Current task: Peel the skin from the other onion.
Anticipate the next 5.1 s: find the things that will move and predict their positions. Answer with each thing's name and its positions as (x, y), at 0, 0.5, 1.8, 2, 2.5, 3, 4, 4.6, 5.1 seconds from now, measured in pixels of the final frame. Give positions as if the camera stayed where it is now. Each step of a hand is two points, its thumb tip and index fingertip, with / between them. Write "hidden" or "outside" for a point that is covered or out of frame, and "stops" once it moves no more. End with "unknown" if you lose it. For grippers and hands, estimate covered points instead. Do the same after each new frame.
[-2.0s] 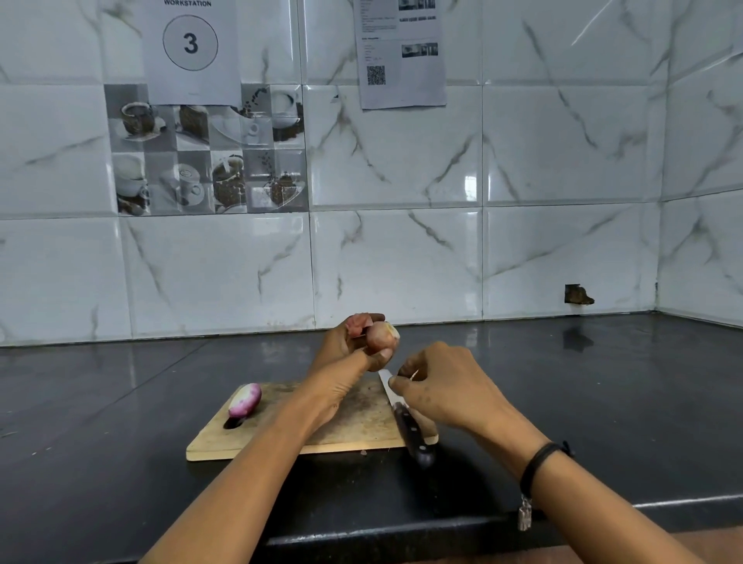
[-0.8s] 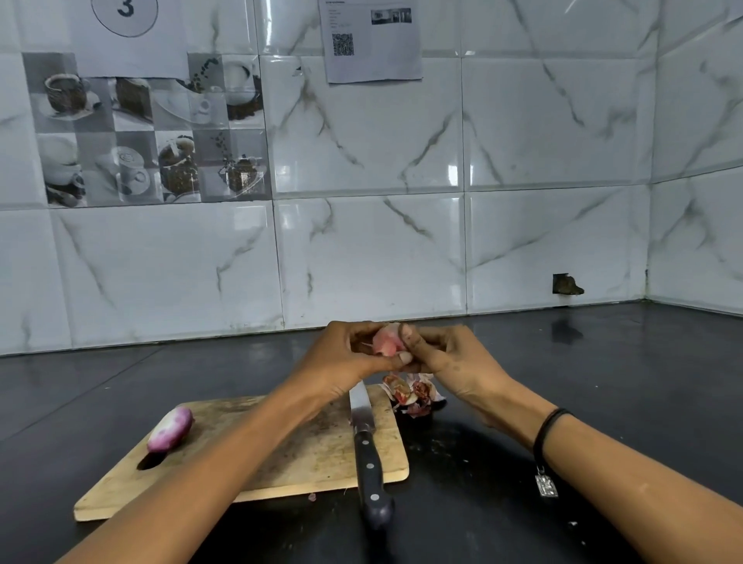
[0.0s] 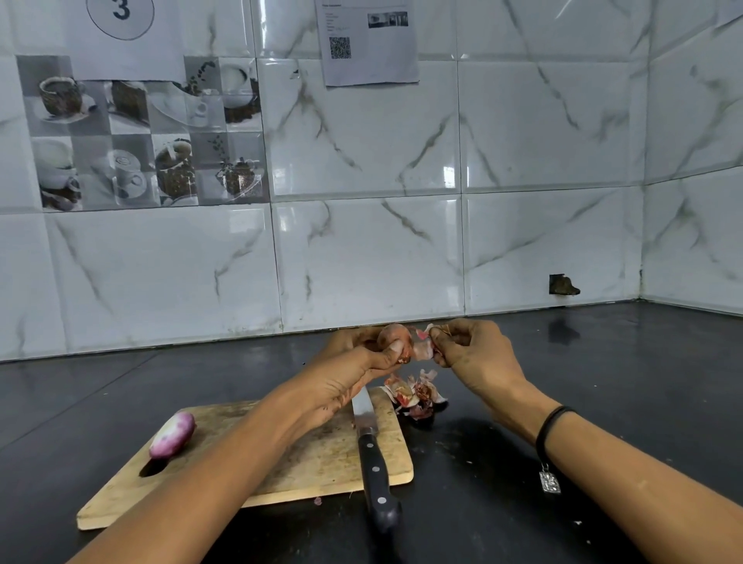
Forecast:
small round red onion: (395, 342) (385, 334) (398, 335) (400, 338) (382, 337) (373, 336) (370, 343) (379, 343) (383, 341)
left hand: (403, 355)/(408, 344) (391, 340)/(391, 334) (400, 345)/(399, 340) (392, 325)/(402, 347) (383, 315)/(389, 336) (378, 307)/(382, 331) (386, 312)/(379, 340) (389, 314)/(385, 339) (391, 315)/(387, 340)
right hand: (434, 327)/(432, 342) (428, 345)/(427, 350) (410, 312)/(396, 338) (411, 310)/(411, 333) (398, 325)/(402, 322) (391, 340)/(384, 321) (389, 350)/(382, 339) (396, 337)/(392, 338) (404, 328)/(400, 335)

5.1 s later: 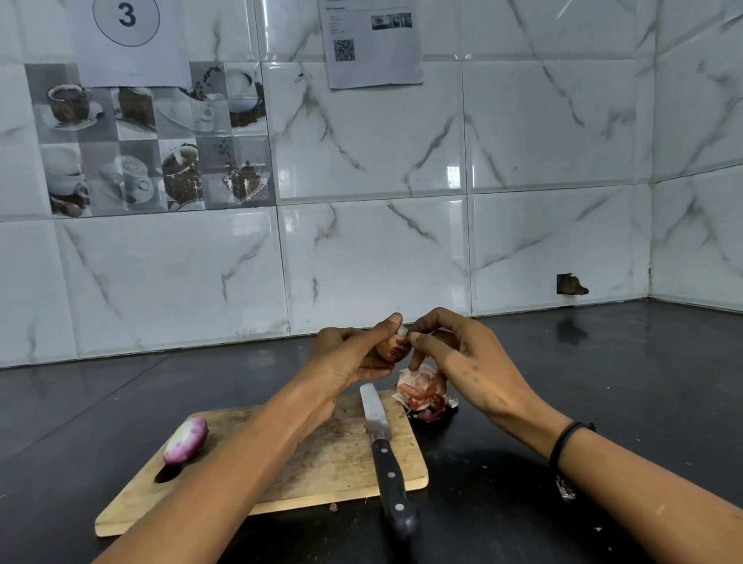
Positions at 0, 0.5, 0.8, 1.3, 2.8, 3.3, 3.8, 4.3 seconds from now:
left hand: (402, 318)/(397, 343) (400, 323)/(394, 347) (401, 323)/(395, 344) (399, 321)/(395, 344) (393, 319)/(401, 335) (388, 320)/(407, 331) (393, 305)/(418, 334) (401, 305)/(412, 345)
right hand: (415, 331)/(411, 339) (396, 344)/(402, 345) (408, 331)/(408, 337) (404, 339)/(403, 340) (428, 337)/(421, 334) (382, 368)/(406, 336) (387, 356)/(407, 323) (383, 367)/(408, 319)

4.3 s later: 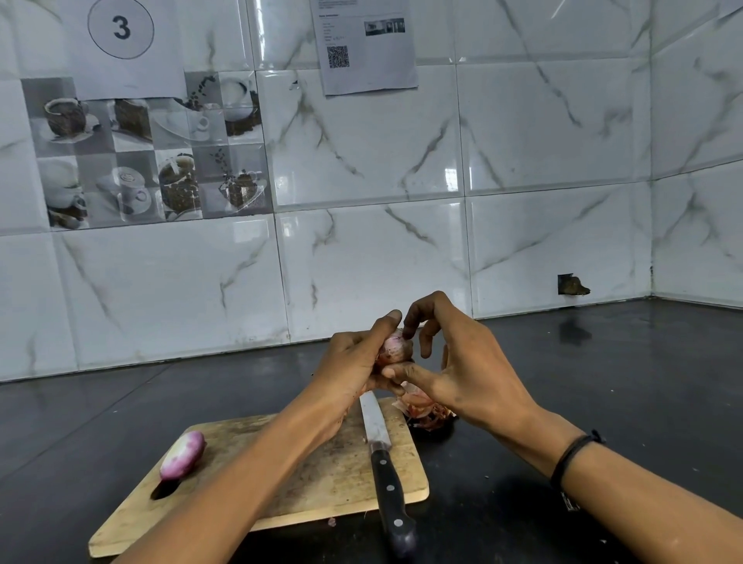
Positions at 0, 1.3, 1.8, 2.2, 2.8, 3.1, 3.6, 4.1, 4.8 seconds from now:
small round red onion: (395, 350) (393, 343) (390, 345) (390, 348) (390, 349) (385, 354) (381, 359) (373, 345) (385, 359)
left hand: (398, 312)/(411, 352) (399, 306)/(408, 343) (397, 305)/(404, 343) (404, 315)/(403, 354) (398, 313)/(401, 354) (394, 318)/(396, 353) (389, 330)/(387, 357) (368, 323)/(386, 344) (370, 331)/(392, 365)
right hand: (381, 376)/(405, 326) (385, 364)/(405, 324) (382, 362)/(405, 335) (381, 367)/(400, 331) (381, 367)/(406, 328) (383, 358)/(408, 318) (395, 355)/(399, 333) (415, 349)/(412, 334) (378, 389)/(390, 332)

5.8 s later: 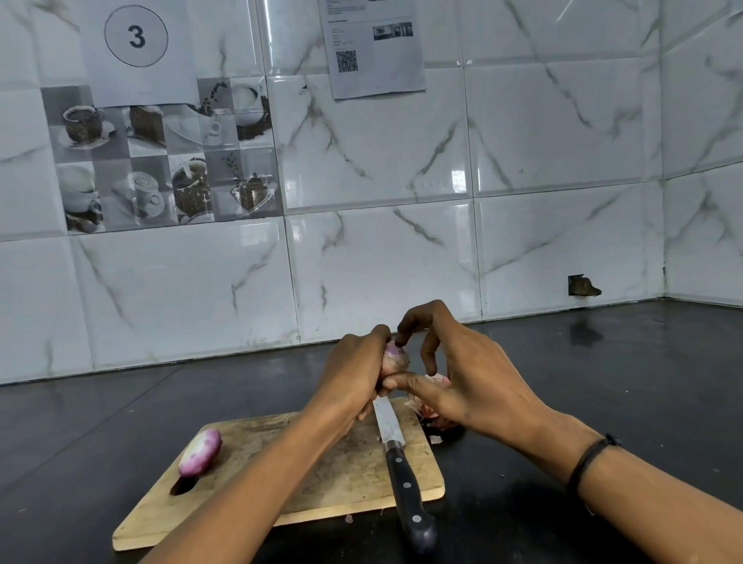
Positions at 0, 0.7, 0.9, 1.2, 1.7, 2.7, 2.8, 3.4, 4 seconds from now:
small round red onion: (394, 361) (395, 370) (392, 364) (392, 364) (393, 359) (386, 360) (390, 361) (413, 359) (408, 347)
left hand: (385, 331)/(400, 365) (389, 349)/(396, 372) (382, 339)/(391, 368) (390, 333)/(397, 369) (397, 325)/(410, 359) (394, 334)/(409, 378) (396, 334)/(407, 372) (400, 329)/(418, 360) (394, 313)/(422, 350)
right hand: (385, 386)/(401, 329) (382, 395)/(395, 337) (380, 395)/(405, 340) (387, 391)/(401, 342) (387, 390)/(409, 349) (420, 379)/(434, 368) (429, 369)/(437, 362) (439, 317)/(442, 359) (430, 339)/(438, 344)

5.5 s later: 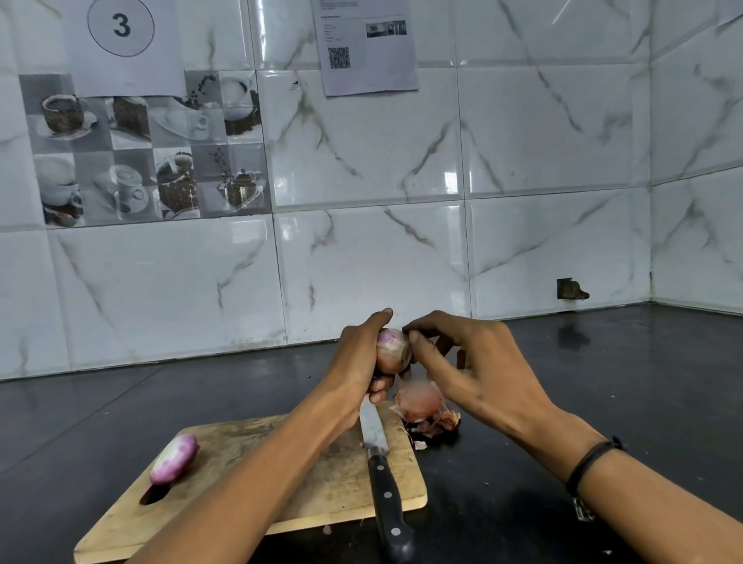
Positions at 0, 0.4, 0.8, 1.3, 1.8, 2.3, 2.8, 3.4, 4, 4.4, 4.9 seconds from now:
small round red onion: (392, 350) (391, 353) (397, 351) (407, 351) (395, 355) (395, 360) (394, 362) (392, 374) (392, 372) (393, 378) (386, 362)
left hand: (388, 312)/(404, 356) (395, 318)/(407, 354) (408, 311)/(421, 352) (421, 314)/(427, 343) (408, 311)/(411, 355) (389, 323)/(409, 366) (385, 312)/(397, 360) (381, 316)/(389, 368) (382, 315)/(389, 367) (385, 318)/(391, 375) (373, 313)/(394, 360)
right hand: (413, 333)/(402, 339) (405, 343)/(410, 339) (426, 325)/(432, 326) (435, 323)/(446, 330) (438, 349)/(436, 341) (424, 335)/(414, 336) (407, 340)/(401, 349) (393, 364)/(406, 376) (397, 354)/(403, 369) (395, 370)/(406, 372) (397, 360)/(396, 346)

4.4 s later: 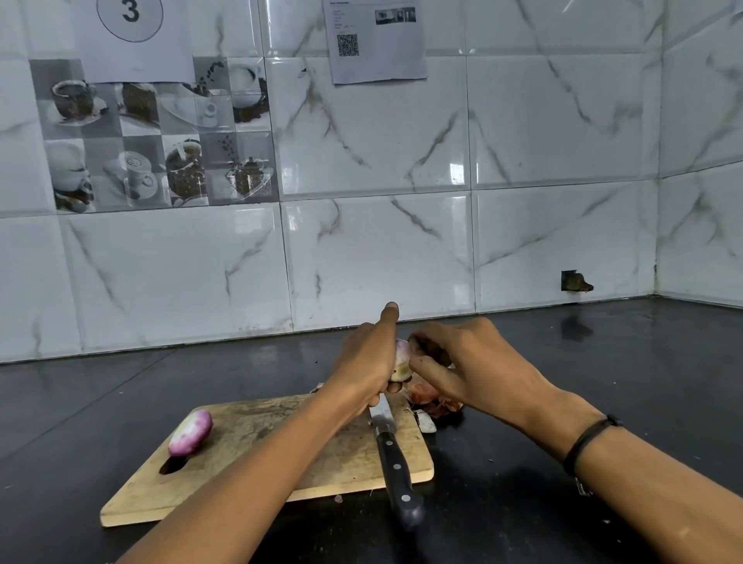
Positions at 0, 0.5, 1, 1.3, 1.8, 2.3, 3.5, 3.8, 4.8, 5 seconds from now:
small round red onion: (401, 361) (394, 345) (401, 341) (402, 348) (401, 347) (405, 359) (377, 343) (383, 341) (391, 337) (392, 340)
left hand: (393, 303)/(398, 358) (381, 298)/(401, 344) (398, 304)/(412, 336) (397, 306)/(410, 341) (395, 301)/(401, 337) (396, 349)/(403, 360) (374, 313)/(391, 357) (381, 309)/(406, 353) (398, 299)/(408, 336) (395, 299)/(412, 335)
right hand: (403, 352)/(414, 355) (406, 342)/(404, 330) (385, 370)/(414, 329) (386, 386)/(406, 337) (388, 380)/(420, 345) (388, 394)/(407, 331) (406, 351)/(407, 326) (419, 343)/(417, 324) (428, 329)/(436, 335) (433, 332)/(438, 324)

